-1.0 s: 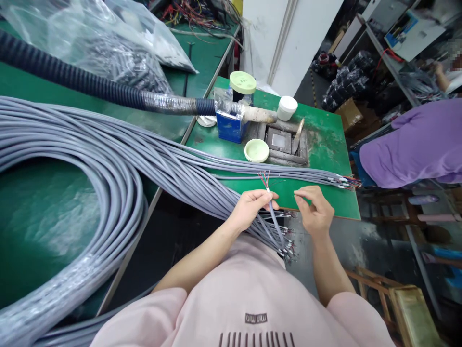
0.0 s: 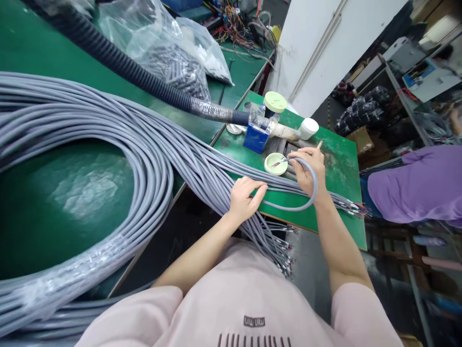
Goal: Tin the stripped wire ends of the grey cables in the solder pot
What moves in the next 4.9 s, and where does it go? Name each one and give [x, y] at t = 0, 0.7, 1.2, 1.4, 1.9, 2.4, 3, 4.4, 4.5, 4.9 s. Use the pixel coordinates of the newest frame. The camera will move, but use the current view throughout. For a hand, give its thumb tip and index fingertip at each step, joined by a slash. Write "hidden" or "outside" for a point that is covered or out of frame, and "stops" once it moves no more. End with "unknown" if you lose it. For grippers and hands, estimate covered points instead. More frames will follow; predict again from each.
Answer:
grey cable with stripped wire ends: [312, 173] [302, 173] [329, 159] [326, 156] [320, 156] [332, 199] [301, 237] [298, 240] stops
left hand: [266, 188]/[267, 188] [266, 188]/[268, 188] [263, 188]/[265, 184] [263, 188]/[265, 185] [263, 188]/[265, 185] [270, 191]/[272, 189] [301, 227]/[297, 240] [302, 231]/[296, 242] [300, 230]/[291, 240] [299, 226]/[291, 230]
right hand: [292, 160]/[288, 157] [282, 159]/[279, 157] [317, 146]/[314, 144] [315, 145]/[313, 144] [311, 146]/[310, 145] [318, 187]/[319, 177] [306, 250]/[301, 246] [295, 243]/[294, 241] [295, 243]/[291, 241] [294, 243]/[288, 240]

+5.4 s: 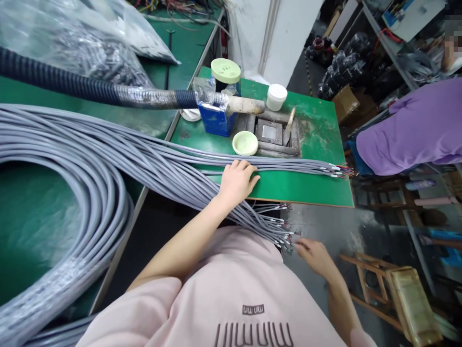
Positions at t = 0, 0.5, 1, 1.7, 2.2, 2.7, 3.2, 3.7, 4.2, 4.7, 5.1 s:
grey cable with stripped wire ends: hidden [297, 186] [282, 206] [281, 213] [281, 212] [284, 209] [281, 212] [289, 202] [279, 186] [277, 201] [279, 191]
left hand: [258, 177]/[257, 170] [259, 188]/[256, 188] [275, 195]/[276, 193] [272, 183]/[272, 187] [272, 182]/[271, 188] [275, 198]/[277, 193] [274, 184]/[273, 185] [275, 186]/[274, 189] [264, 176]/[264, 177] [248, 170]/[249, 172] [252, 175]/[253, 176]
right hand: [297, 245]/[296, 249] [308, 187]/[300, 179] [282, 224]/[272, 218] [281, 215]/[274, 217] [280, 213]/[274, 216] [282, 211]/[277, 216] [280, 213]/[273, 215] [274, 194]/[275, 180] [270, 177]/[267, 179] [252, 142]/[259, 152] [246, 141]/[252, 146]

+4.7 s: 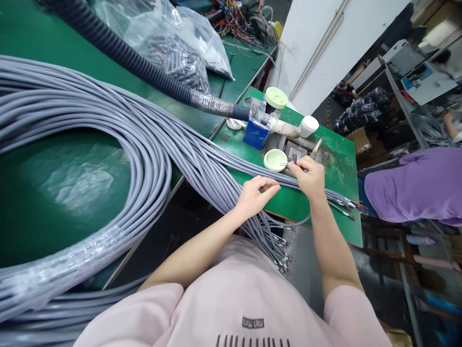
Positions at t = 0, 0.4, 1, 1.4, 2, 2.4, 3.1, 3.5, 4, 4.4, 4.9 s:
grey cable with stripped wire ends: [300, 223] [296, 212] [304, 206] [306, 201] [305, 201] [307, 201] [317, 214] [313, 233] [300, 214] [309, 224] [309, 244]
left hand: [279, 186]/[278, 188] [278, 191]/[276, 192] [278, 191]/[275, 192] [278, 191]/[276, 192] [277, 191]/[276, 193] [278, 191]/[276, 193] [279, 188]/[278, 189] [301, 182]/[298, 180] [295, 191]/[298, 199] [306, 209]/[308, 211] [307, 221]/[309, 223]
right hand: [289, 163]/[292, 173] [276, 159]/[280, 165] [295, 151]/[299, 157] [303, 153]/[304, 154] [301, 153]/[302, 153] [304, 154]/[304, 153] [309, 160]/[315, 169] [303, 178]/[302, 188] [302, 213]/[296, 223] [310, 211]/[308, 214] [305, 198]/[303, 210]

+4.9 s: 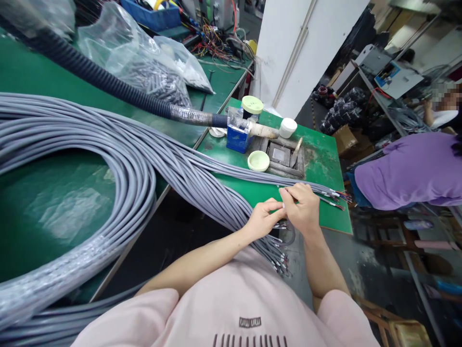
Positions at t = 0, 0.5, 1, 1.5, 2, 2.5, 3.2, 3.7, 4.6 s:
grey cable with stripped wire ends: [292, 231] [282, 221] [277, 219] [272, 211] [315, 177] [291, 155] [283, 158] [307, 141] [306, 143]
left hand: [289, 211]/[293, 213] [280, 206]/[286, 210] [274, 204]/[279, 214] [265, 190]/[273, 195] [254, 182]/[257, 180] [252, 181]/[255, 181] [252, 182]/[255, 182] [248, 181]/[250, 176] [248, 181]/[251, 177]
right hand: [283, 189]/[283, 201] [318, 177]/[310, 182] [271, 190]/[275, 194] [280, 202]/[270, 195] [294, 164]/[289, 159] [266, 145]/[264, 147] [256, 147]/[257, 150] [289, 133]/[288, 136] [290, 136]/[289, 139]

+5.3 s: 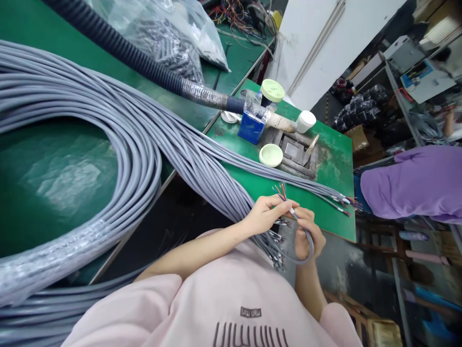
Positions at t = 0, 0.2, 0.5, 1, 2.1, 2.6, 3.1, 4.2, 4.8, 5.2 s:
grey cable with stripped wire ends: [305, 230] [303, 233] [302, 237] [299, 245] [303, 242] [299, 237] [300, 241] [299, 238] [305, 242] [309, 248]
left hand: [293, 203]/[293, 217] [291, 204]/[290, 218] [290, 205]/[290, 217] [290, 208]/[287, 220] [282, 230]/[285, 221] [215, 221]/[221, 216] [203, 192]/[196, 186] unknown
right hand: [299, 231]/[297, 223] [296, 234]/[295, 225] [294, 235]/[293, 226] [289, 239]/[290, 231] [302, 243]/[294, 241] [300, 237]/[292, 235] [300, 241]/[293, 244] [300, 236]/[294, 234] [304, 240]/[298, 238] [311, 247]/[305, 242]

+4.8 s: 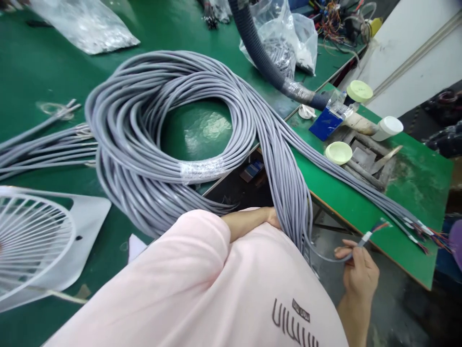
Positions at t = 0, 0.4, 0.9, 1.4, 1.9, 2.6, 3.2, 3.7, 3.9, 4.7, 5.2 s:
grey cable with stripped wire ends: [354, 252] [355, 261] [340, 264] hidden hidden hidden hidden hidden hidden hidden hidden
grey cable with stripped wire ends: hidden hidden hidden [368, 202] [406, 250] [346, 213] [343, 212] [338, 208] stops
right hand: [353, 248]/[345, 245] [359, 262]/[350, 254] [340, 260]/[333, 267] [364, 224]/[354, 212] [439, 244]/[422, 231] [345, 218]/[334, 210] [340, 210]/[327, 208] [337, 205]/[325, 208] stops

